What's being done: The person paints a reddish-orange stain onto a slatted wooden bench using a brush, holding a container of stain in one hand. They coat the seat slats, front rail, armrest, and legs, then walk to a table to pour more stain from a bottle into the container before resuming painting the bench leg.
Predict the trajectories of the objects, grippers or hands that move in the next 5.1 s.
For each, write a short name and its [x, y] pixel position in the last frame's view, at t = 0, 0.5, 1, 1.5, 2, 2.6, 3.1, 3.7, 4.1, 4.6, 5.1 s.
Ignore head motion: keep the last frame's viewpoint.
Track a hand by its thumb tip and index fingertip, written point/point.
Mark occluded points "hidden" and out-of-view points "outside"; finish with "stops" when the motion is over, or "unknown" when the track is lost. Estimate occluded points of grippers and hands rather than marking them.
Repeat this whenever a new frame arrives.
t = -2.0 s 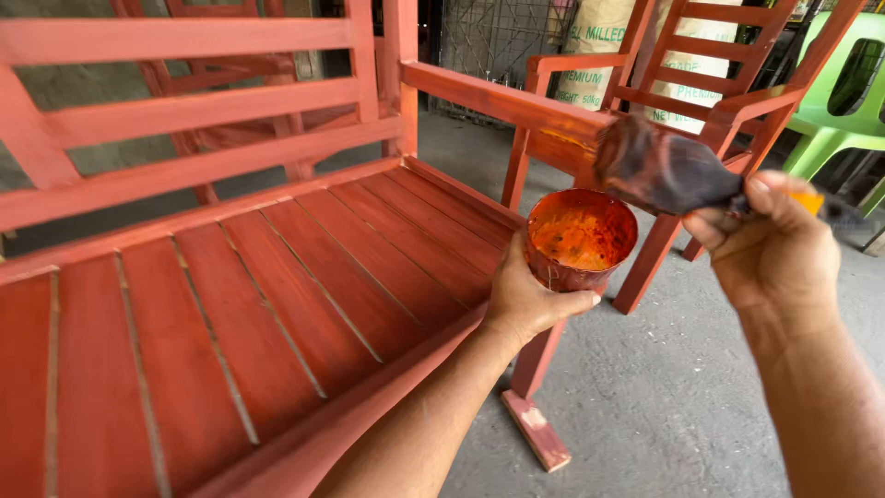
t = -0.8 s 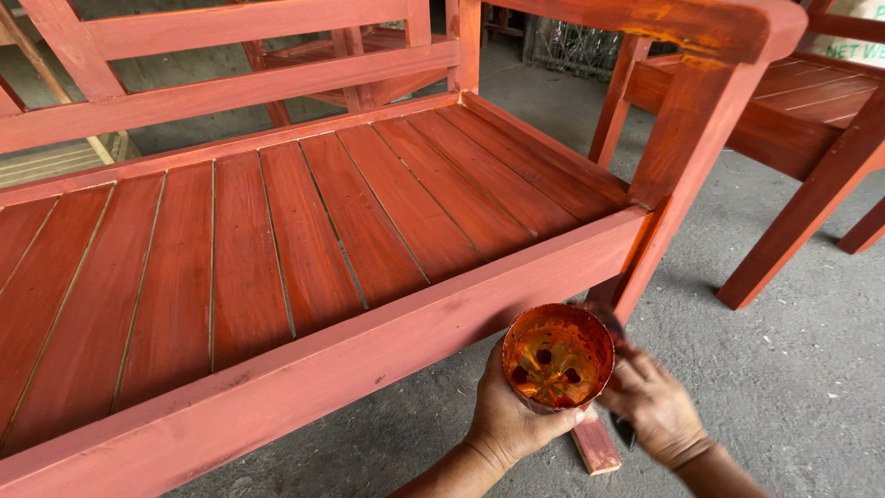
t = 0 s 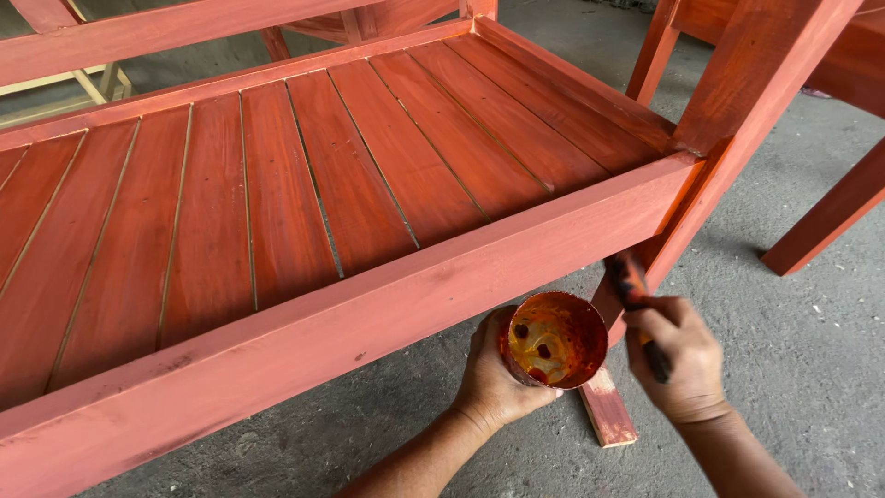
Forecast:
red plastic stain cup: [555, 340] [541, 343] [510, 352] [494, 364] [499, 369] [509, 366] [531, 362] [485, 367] [500, 375] [550, 396] [580, 404]
paintbrush with orange and black handle: [639, 315] [619, 316] [607, 328] [594, 347] [569, 357] [620, 346] [635, 321] [562, 369] [599, 348] [713, 414] [605, 449]
left hand: [561, 389]/[522, 310] [546, 391]/[509, 318] [519, 393]/[478, 321] [504, 411]/[459, 332] [508, 422]/[464, 341] [514, 420]/[470, 335] [539, 418]/[491, 326] [498, 416]/[448, 330] [506, 428]/[461, 345] [563, 428]/[523, 339] [596, 443]/[575, 356]
right hand: [630, 333]/[630, 323] [612, 332]/[608, 322] [601, 343]/[597, 338] [595, 354]/[589, 349] [582, 381]/[568, 368] [623, 359]/[615, 348] [618, 349]/[604, 339] [565, 390]/[547, 372] [604, 359]/[593, 346] [700, 442]/[691, 431] [613, 468]/[588, 452]

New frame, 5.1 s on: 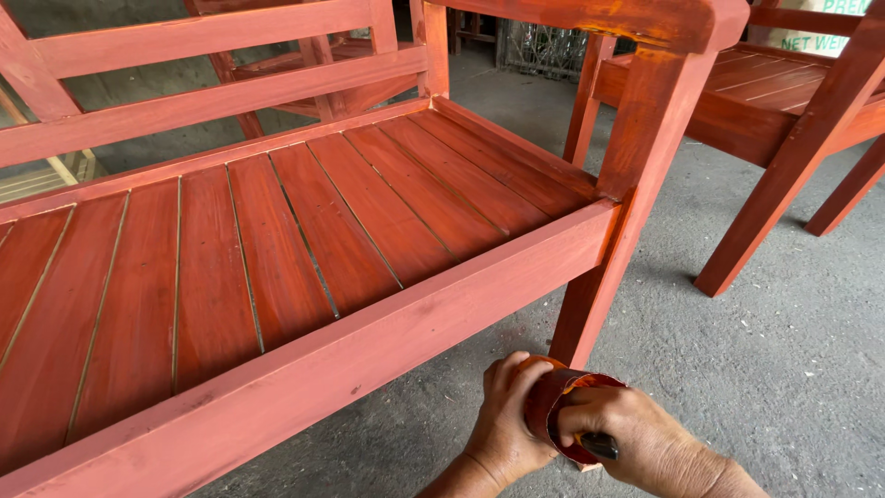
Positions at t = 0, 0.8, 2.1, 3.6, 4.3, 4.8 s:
red plastic stain cup: [560, 404] [537, 379] [537, 361] [524, 379] [567, 343] [596, 330]
paintbrush with orange and black handle: [584, 437] [659, 334] [612, 401] [608, 406] [703, 220] [765, 155]
left hand: [577, 437]/[551, 363] [545, 415]/[504, 345] [551, 406]/[498, 334] [532, 423]/[489, 349] [576, 398]/[521, 311] [604, 393]/[553, 296]
right hand: [592, 452]/[571, 441] [674, 334]/[683, 332] [607, 383]/[620, 391] [609, 381]/[621, 391] [703, 206]/[723, 210] [788, 157]/[790, 160]

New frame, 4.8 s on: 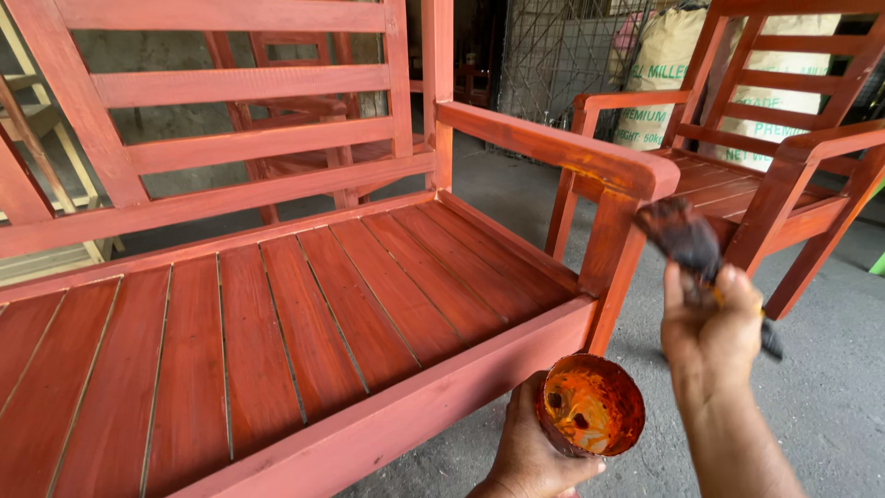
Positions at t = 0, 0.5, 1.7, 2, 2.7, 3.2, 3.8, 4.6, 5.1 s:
red plastic stain cup: [589, 407] [567, 404] [537, 453] [516, 465] [566, 443] [567, 424] [575, 416] [578, 391] [582, 391]
paintbrush with orange and black handle: [708, 274] [670, 283] [610, 462] [594, 481] [688, 296] [658, 351] [681, 290] [676, 245] [657, 255]
left hand: [598, 464]/[552, 375] [584, 456]/[536, 373] outside/[513, 422] outside/[489, 437] [592, 472]/[535, 404] [597, 442]/[537, 375] [604, 433]/[545, 362] [593, 408]/[539, 342] [599, 410]/[547, 340]
right hand: [724, 277]/[725, 279] [686, 309]/[675, 303] [608, 445]/[610, 444] [598, 455]/[601, 456] [701, 284]/[700, 284] [675, 343]/[662, 328] [702, 290]/[705, 286] [665, 250]/[676, 257] [646, 259]/[662, 263]

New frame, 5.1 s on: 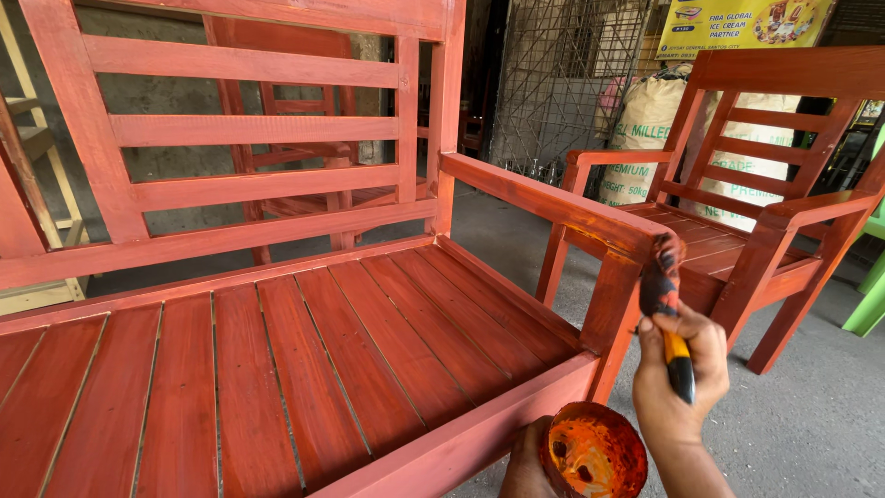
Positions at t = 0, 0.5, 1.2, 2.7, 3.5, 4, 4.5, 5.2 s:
red plastic stain cup: [595, 452] [589, 452] [589, 474] [577, 484] [521, 449] outside outside outside
paintbrush with orange and black handle: [669, 315] [673, 317] [639, 350] outside [554, 424] [355, 479] outside [346, 458]
left hand: [614, 475]/[557, 396] [612, 486]/[560, 401] outside/[557, 424] outside/[572, 437] [560, 466]/[512, 389] outside/[234, 455] outside outside
right hand: [658, 319]/[675, 324] [651, 321]/[670, 325] [629, 352]/[629, 347] outside [565, 468]/[555, 440] outside outside [337, 443]/[343, 430]

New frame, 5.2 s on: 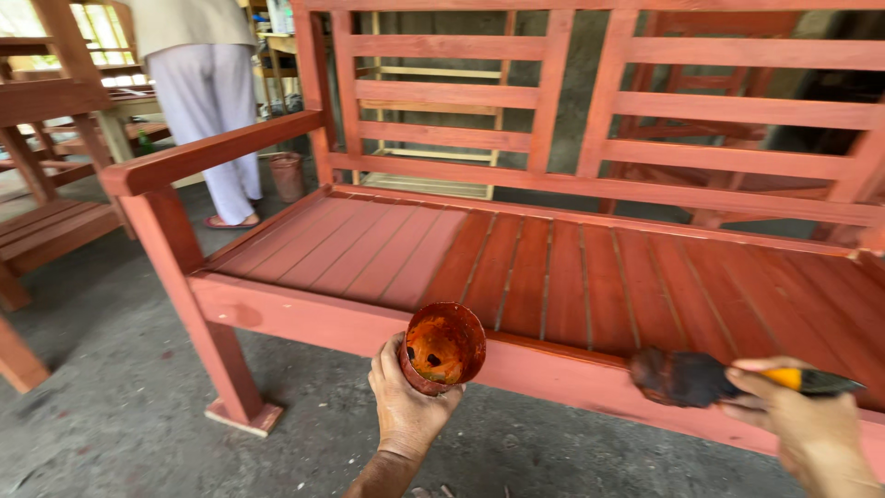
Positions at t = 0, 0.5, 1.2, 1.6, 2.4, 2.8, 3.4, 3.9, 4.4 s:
red plastic stain cup: [442, 347] [405, 334] [427, 311] [595, 315] [648, 336] [576, 321] [414, 313] [298, 328] [447, 305]
paintbrush with orange and black handle: [740, 380] [618, 393] [535, 373] [799, 439] outside outside [562, 313] [374, 319] [647, 417]
left hand: [462, 385]/[404, 330] [427, 371]/[364, 330] [455, 348]/[387, 304] [621, 364]/[551, 296] [673, 386]/[599, 308] [601, 364]/[533, 304] [438, 351]/[370, 307] [335, 360]/[248, 333] [475, 343]/[408, 298]
right hand: [737, 367]/[743, 362] [627, 411]/[616, 393] [546, 394]/[536, 387] [808, 471]/[799, 450] outside outside [551, 314]/[554, 306] [373, 327]/[374, 323] [642, 423]/[649, 422]

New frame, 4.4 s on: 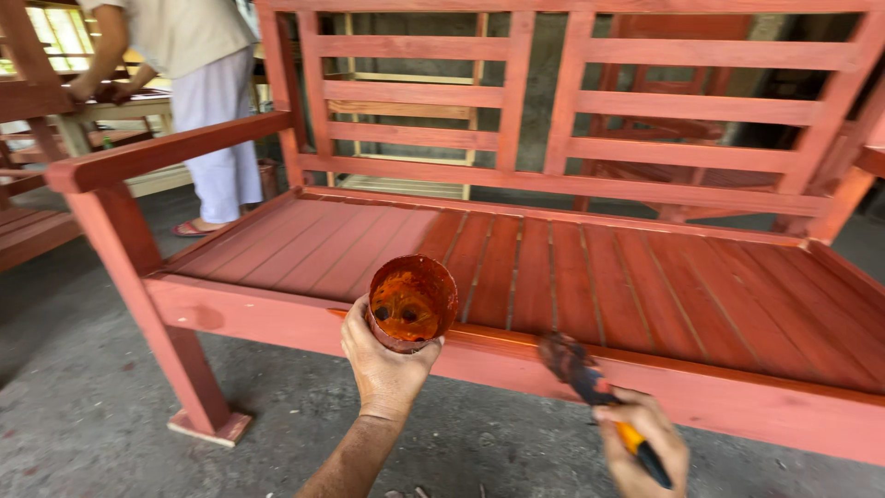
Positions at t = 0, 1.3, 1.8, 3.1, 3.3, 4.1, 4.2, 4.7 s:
red plastic stain cup: [411, 303] [628, 338] [682, 359] [636, 359] [594, 362] [530, 430] [530, 430] [497, 425]
paintbrush with orange and black handle: [606, 404] outside outside outside [841, 478] [564, 460] [553, 463] [531, 454]
left hand: [439, 340]/[371, 297] [657, 381]/[586, 317] [712, 407]/[636, 333] [676, 405]/[592, 332] [636, 405]/[553, 336] [561, 474]/[498, 380] [560, 477]/[500, 384] [514, 465]/[456, 383]
right hand: [602, 411]/[607, 409] outside outside outside [808, 469]/[830, 480] [604, 477]/[579, 474] [570, 473]/[566, 473] [532, 470]/[529, 465]

